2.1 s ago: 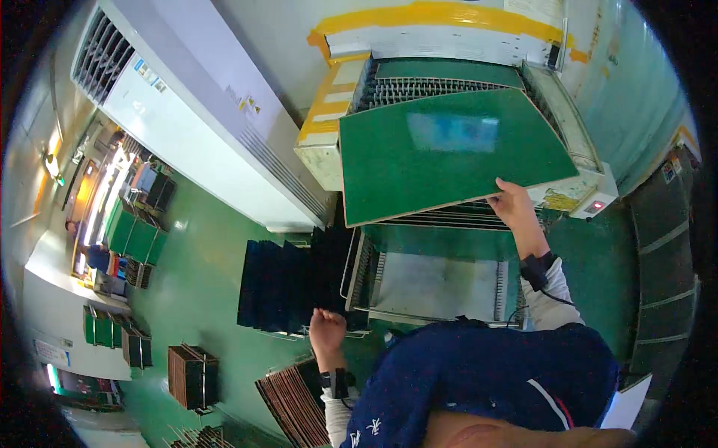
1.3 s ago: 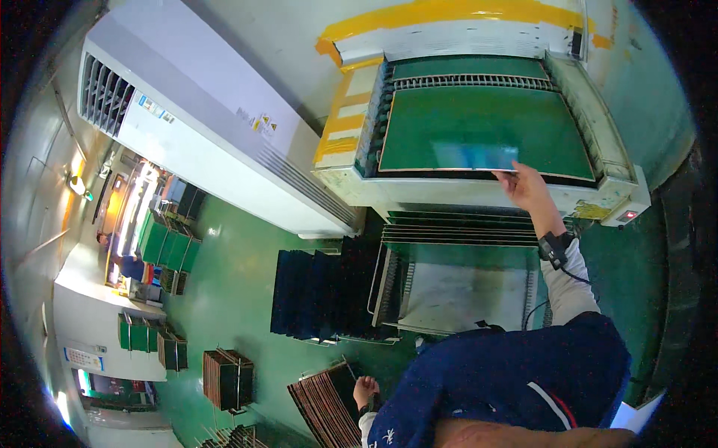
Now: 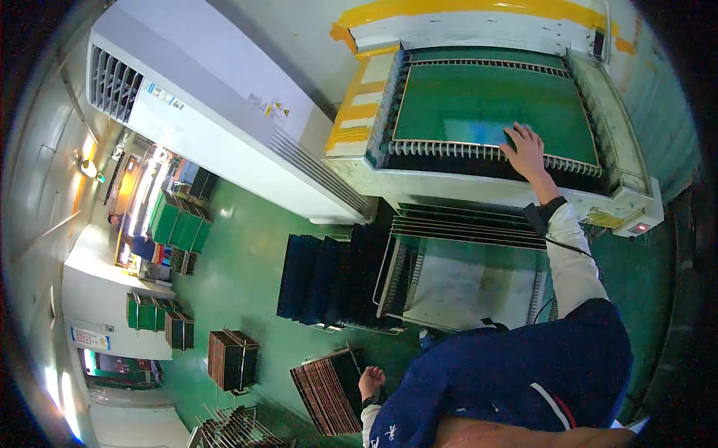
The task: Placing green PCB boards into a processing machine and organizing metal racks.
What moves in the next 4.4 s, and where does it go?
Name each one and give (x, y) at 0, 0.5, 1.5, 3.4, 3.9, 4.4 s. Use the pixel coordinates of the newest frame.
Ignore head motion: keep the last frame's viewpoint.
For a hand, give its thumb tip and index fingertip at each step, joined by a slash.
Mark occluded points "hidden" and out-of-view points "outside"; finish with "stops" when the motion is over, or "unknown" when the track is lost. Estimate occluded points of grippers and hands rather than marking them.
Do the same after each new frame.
green PCB board: (473, 252) (473, 252) (473, 252) (465, 246) (451, 239) (502, 153)
left hand: (367, 366)/(369, 371) (353, 354)/(354, 356) (459, 274)/(458, 244) (396, 315)/(387, 293) stops
right hand: (504, 147)/(508, 129) (506, 156)/(511, 141) (500, 257)/(501, 241) (494, 248)/(498, 237) (513, 234)/(522, 220) (570, 231)/(569, 212)

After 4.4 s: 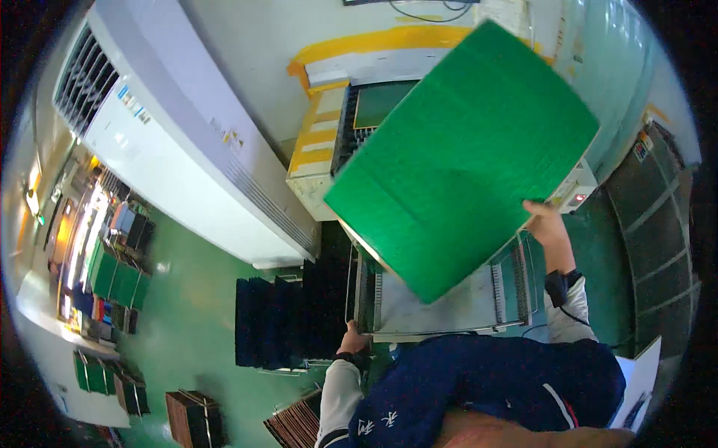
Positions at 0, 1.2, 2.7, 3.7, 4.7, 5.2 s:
green PCB board: (466, 157) (470, 157) (467, 153) (440, 125) stops
left hand: (371, 334)/(357, 321) (345, 365)/(348, 367) (358, 373)/(359, 372) (300, 295)/(302, 291) (564, 279)/(577, 255) (614, 307)/(625, 270)
right hand: (531, 204)/(526, 192) (476, 191)/(475, 196) (465, 192)/(459, 203) (456, 252)/(460, 245) stops

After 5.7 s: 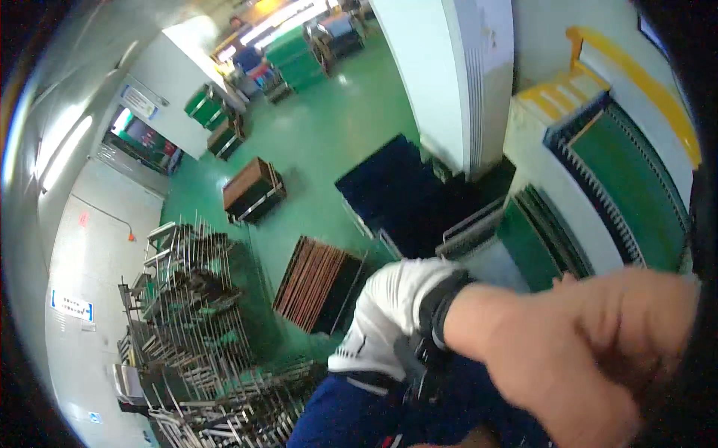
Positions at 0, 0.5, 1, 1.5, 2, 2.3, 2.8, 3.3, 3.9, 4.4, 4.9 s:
green PCB board: (527, 246) (527, 246) (527, 246) (527, 246) (527, 246) (527, 246) (527, 246) (527, 246) (556, 267) (585, 265) (646, 226)
right hand: (554, 272)/(561, 271) (555, 280)/(561, 279) (555, 279)/(562, 278) (555, 281)/(564, 281) (556, 282)/(565, 281) (555, 281)/(563, 282) (554, 281)/(561, 280) (554, 281)/(560, 281) (551, 279)/(557, 279) (586, 268)/(594, 266) (628, 308)/(637, 294)

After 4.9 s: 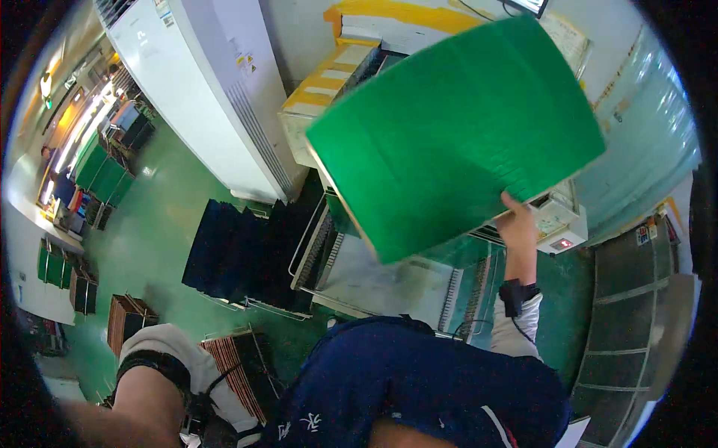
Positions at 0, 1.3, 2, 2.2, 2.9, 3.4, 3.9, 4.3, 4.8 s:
green PCB board: (454, 140) (441, 145) (446, 139) (447, 138) (448, 135) (432, 125) stops
right hand: (499, 207)/(500, 190) (445, 187)/(440, 193) (440, 175)/(425, 184) (441, 174)/(426, 182) (439, 172)/(427, 178) (412, 225)/(412, 216) (409, 252)/(409, 237) (409, 231)/(412, 221) (410, 226)/(418, 221)

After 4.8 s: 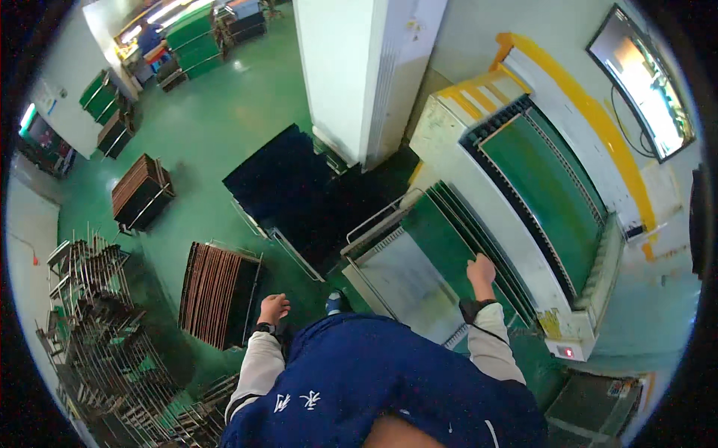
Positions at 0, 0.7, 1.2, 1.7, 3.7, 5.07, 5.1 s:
left hand: (283, 295)/(284, 296) (293, 287)/(293, 290) stops

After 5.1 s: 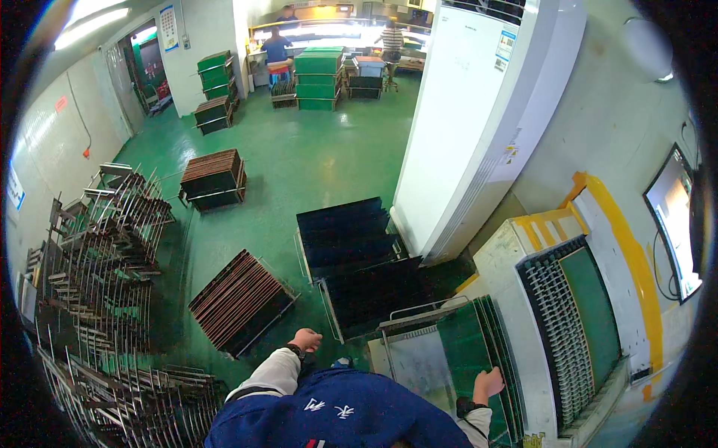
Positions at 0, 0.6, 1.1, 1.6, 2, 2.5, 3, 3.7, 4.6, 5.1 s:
green PCB board: (466, 356) (466, 356) (466, 357) (480, 365) (556, 342) (558, 331) (562, 338) (569, 338) (572, 329) (572, 329)
right hand: (486, 374)/(493, 372) (487, 373)/(493, 372) (487, 373)/(493, 372) (510, 375)/(519, 372) (563, 396)/(574, 387) (545, 385)/(541, 384) (546, 376)/(540, 376) (548, 374)/(537, 371) (486, 380)/(499, 374) (484, 378)/(492, 376)

